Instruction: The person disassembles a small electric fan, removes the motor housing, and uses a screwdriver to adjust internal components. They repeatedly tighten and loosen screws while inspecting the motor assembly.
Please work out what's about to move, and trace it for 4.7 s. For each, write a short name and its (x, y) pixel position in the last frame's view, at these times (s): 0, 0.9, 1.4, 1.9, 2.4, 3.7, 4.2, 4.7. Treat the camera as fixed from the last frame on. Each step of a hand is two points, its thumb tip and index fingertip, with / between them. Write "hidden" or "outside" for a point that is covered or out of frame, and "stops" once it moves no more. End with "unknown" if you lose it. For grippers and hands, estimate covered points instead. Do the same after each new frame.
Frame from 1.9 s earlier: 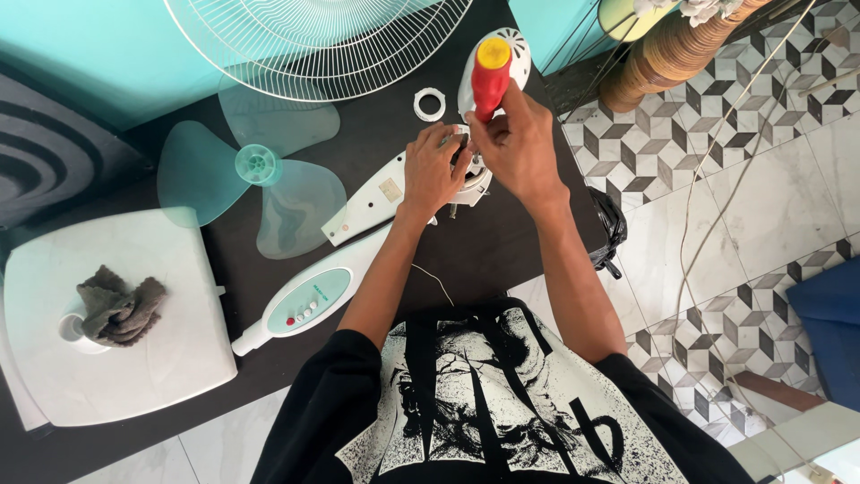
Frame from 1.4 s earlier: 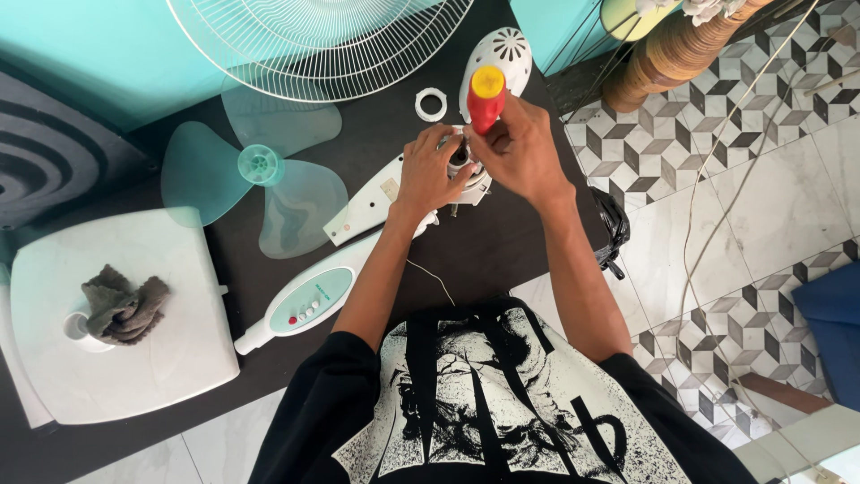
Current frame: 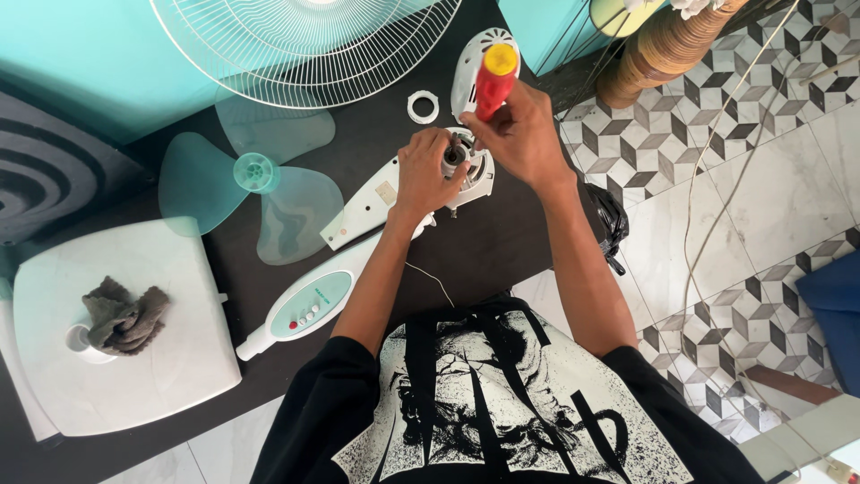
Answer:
red screwdriver with yellow cap: (492, 90) (509, 70) (519, 58) (583, 70) (528, 115) (510, 162) (510, 167) (509, 169)
left hand: (467, 165)/(453, 143) (465, 165)/(456, 143) (466, 167)/(458, 145) (464, 166)/(465, 142) (465, 167)/(462, 145) (463, 213)/(420, 133) (469, 205)/(423, 138) (472, 208)/(426, 135)
right hand: (466, 118)/(483, 104) (479, 104)/(501, 63) (497, 102)/(497, 74) (538, 103)/(552, 80) (512, 137)/(524, 143) (489, 167)/(490, 167) stops

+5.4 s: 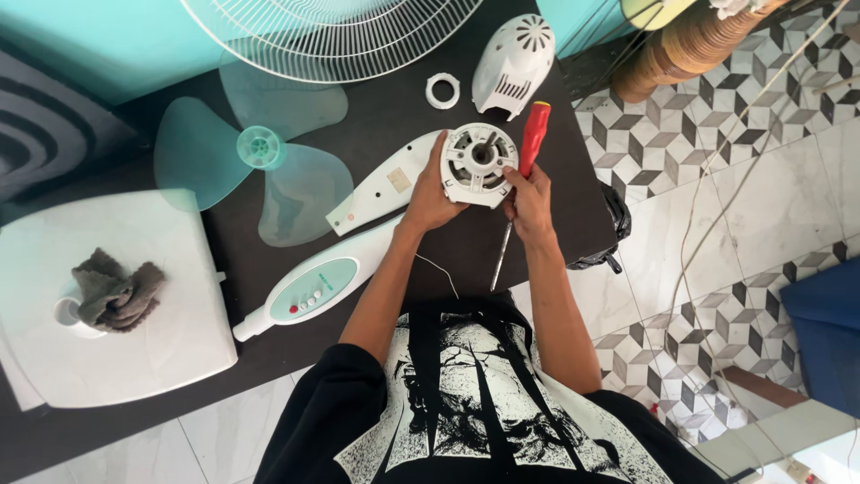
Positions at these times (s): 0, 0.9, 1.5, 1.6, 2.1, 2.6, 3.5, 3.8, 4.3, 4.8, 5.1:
red screwdriver with yellow cap: (527, 156) (601, 138) (658, 149) (658, 148) (574, 136) (568, 122) (600, 137) (573, 115) (576, 110) (569, 117) (566, 109)
left hand: (474, 195)/(443, 129) (479, 198)/(441, 132) (479, 200)/(453, 144) stops
right hand: (505, 166)/(504, 164) (583, 145)/(574, 147) (631, 145)/(609, 147) (630, 144)/(609, 145) (534, 140)/(547, 139) (539, 140)/(553, 120) (539, 132)/(578, 100) (548, 142)/(553, 118) (531, 127)/(557, 102) (524, 130)/(562, 111) (532, 128)/(544, 108)

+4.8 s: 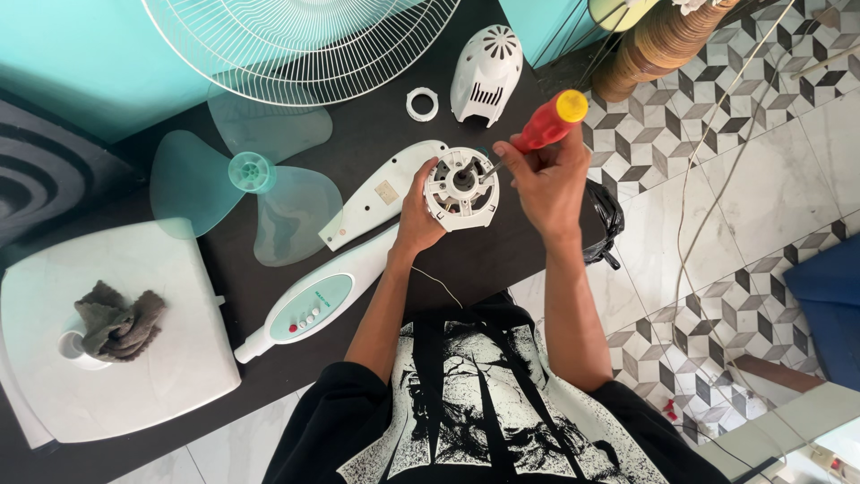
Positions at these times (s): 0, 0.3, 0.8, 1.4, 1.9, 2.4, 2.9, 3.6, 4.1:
red screwdriver with yellow cap: (542, 129) (537, 122) (555, 150) (563, 142) (556, 142) (560, 178) (561, 179) (563, 159) (563, 149)
right hand: (499, 144)/(535, 123) (506, 142)/(516, 122) (501, 148)/(527, 141) (528, 148)/(546, 107) (508, 149)/(562, 124) (520, 153)/(535, 138) (524, 147)/(567, 118) (560, 159)/(604, 103) (535, 120)/(572, 101)

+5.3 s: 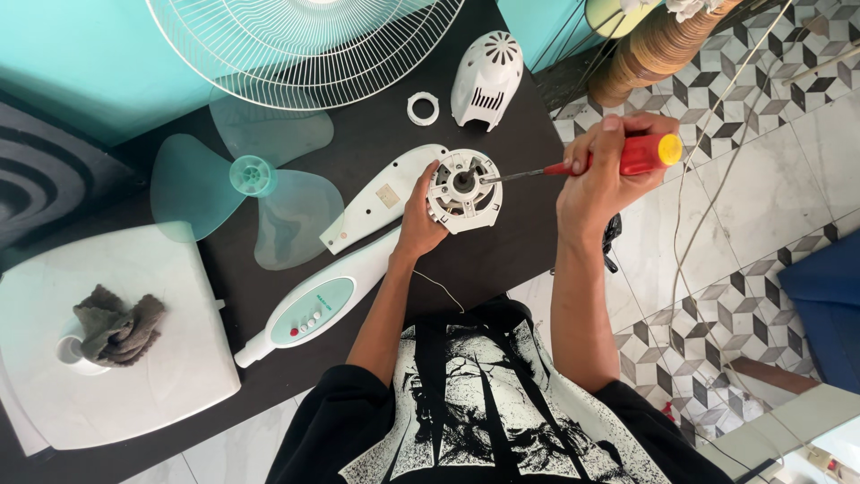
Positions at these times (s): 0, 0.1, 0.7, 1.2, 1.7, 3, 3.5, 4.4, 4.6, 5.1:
red screwdriver with yellow cap: (607, 160) (608, 161) (638, 136) (521, 188) (505, 207) (507, 212) (508, 210) (507, 206) (513, 195) (510, 189)
round white fan motor assembly: (465, 190) (465, 189) (468, 189) (463, 188) (459, 184) (466, 178) (471, 166) stops
left hand: (466, 217)/(437, 160) (466, 216)/(437, 161) (468, 215)/(437, 160) (464, 212)/(423, 155) (463, 212)/(424, 158) (476, 226)/(419, 151) (472, 217)/(413, 153) (480, 210)/(437, 151) stops
right hand: (615, 116)/(629, 126) (614, 119)/(628, 129) (609, 131)/(621, 117) (494, 177)/(496, 173) (487, 188)/(488, 187) (497, 183)/(497, 179) (501, 181)/(502, 174) (495, 172)/(496, 171) (495, 165)/(498, 171) (494, 163)/(497, 174)

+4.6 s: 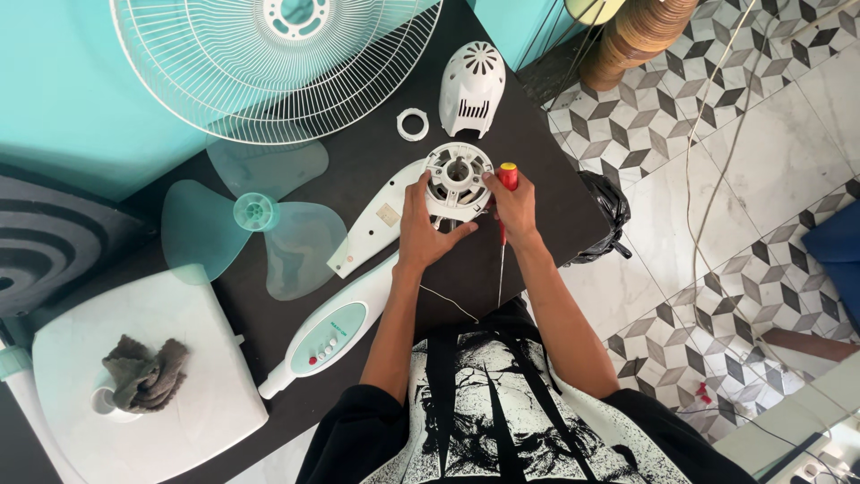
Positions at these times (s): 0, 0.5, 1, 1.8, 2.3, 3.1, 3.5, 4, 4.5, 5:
red screwdriver with yellow cap: (507, 202) (504, 196) (502, 195) (501, 191) (501, 196) (510, 201) (506, 199) (619, 167) (643, 177) (645, 180)
left hand: (477, 228)/(426, 170) (476, 227)/(427, 171) (472, 221)/(428, 170) (480, 229)/(442, 165) (475, 200)/(446, 166) (475, 193)/(458, 150) (472, 193)/(453, 152) (470, 195)/(452, 151) (472, 205)/(459, 156) (476, 204)/(457, 158)
right hand: (485, 174)/(490, 179) (485, 173)/(489, 182) (483, 172)/(489, 184) (481, 177)/(491, 188) (480, 181)/(486, 192) (488, 186)/(491, 188) (485, 185)/(488, 190) (620, 135)/(630, 141) (673, 144)/(676, 158) (680, 150)/(680, 160)

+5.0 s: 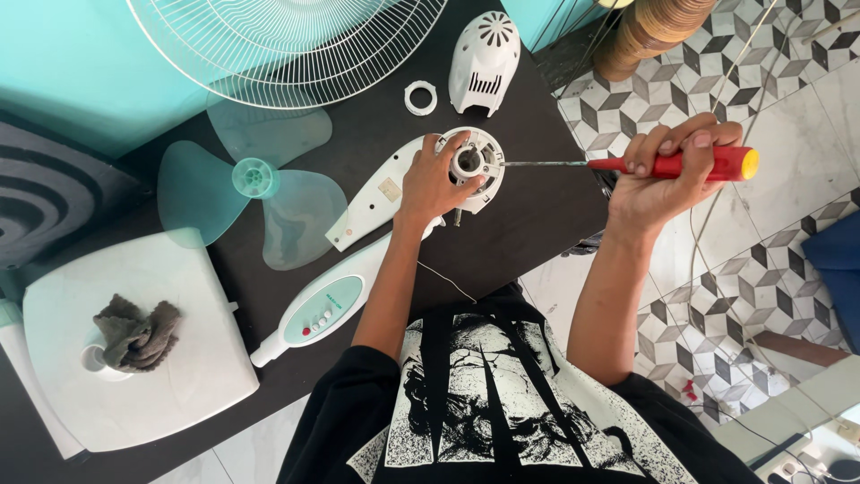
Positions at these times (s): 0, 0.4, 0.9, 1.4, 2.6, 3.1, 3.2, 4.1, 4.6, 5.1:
red screwdriver with yellow cap: (661, 164) (635, 149) (631, 136) (619, 129) (614, 114) (603, 109) (601, 107) (554, 100) (585, 105) (561, 98)
left hand: (482, 183)/(465, 135) (482, 181)/(461, 137) (484, 177)/(452, 141) (482, 185)/(450, 138) (472, 193)/(455, 145) (472, 195)/(458, 145) (471, 195)/(459, 145) (471, 194)/(460, 144) (469, 193)/(460, 143) (473, 190)/(451, 149)
right hand: (702, 133)/(700, 145) (658, 114)/(660, 131) (648, 99)/(650, 115) (626, 89)/(637, 104) (614, 75)/(621, 93) (596, 69)/(603, 84) (593, 69)/(601, 85) (577, 119)/(550, 64) (553, 99)/(603, 67) (553, 113)/(556, 63)

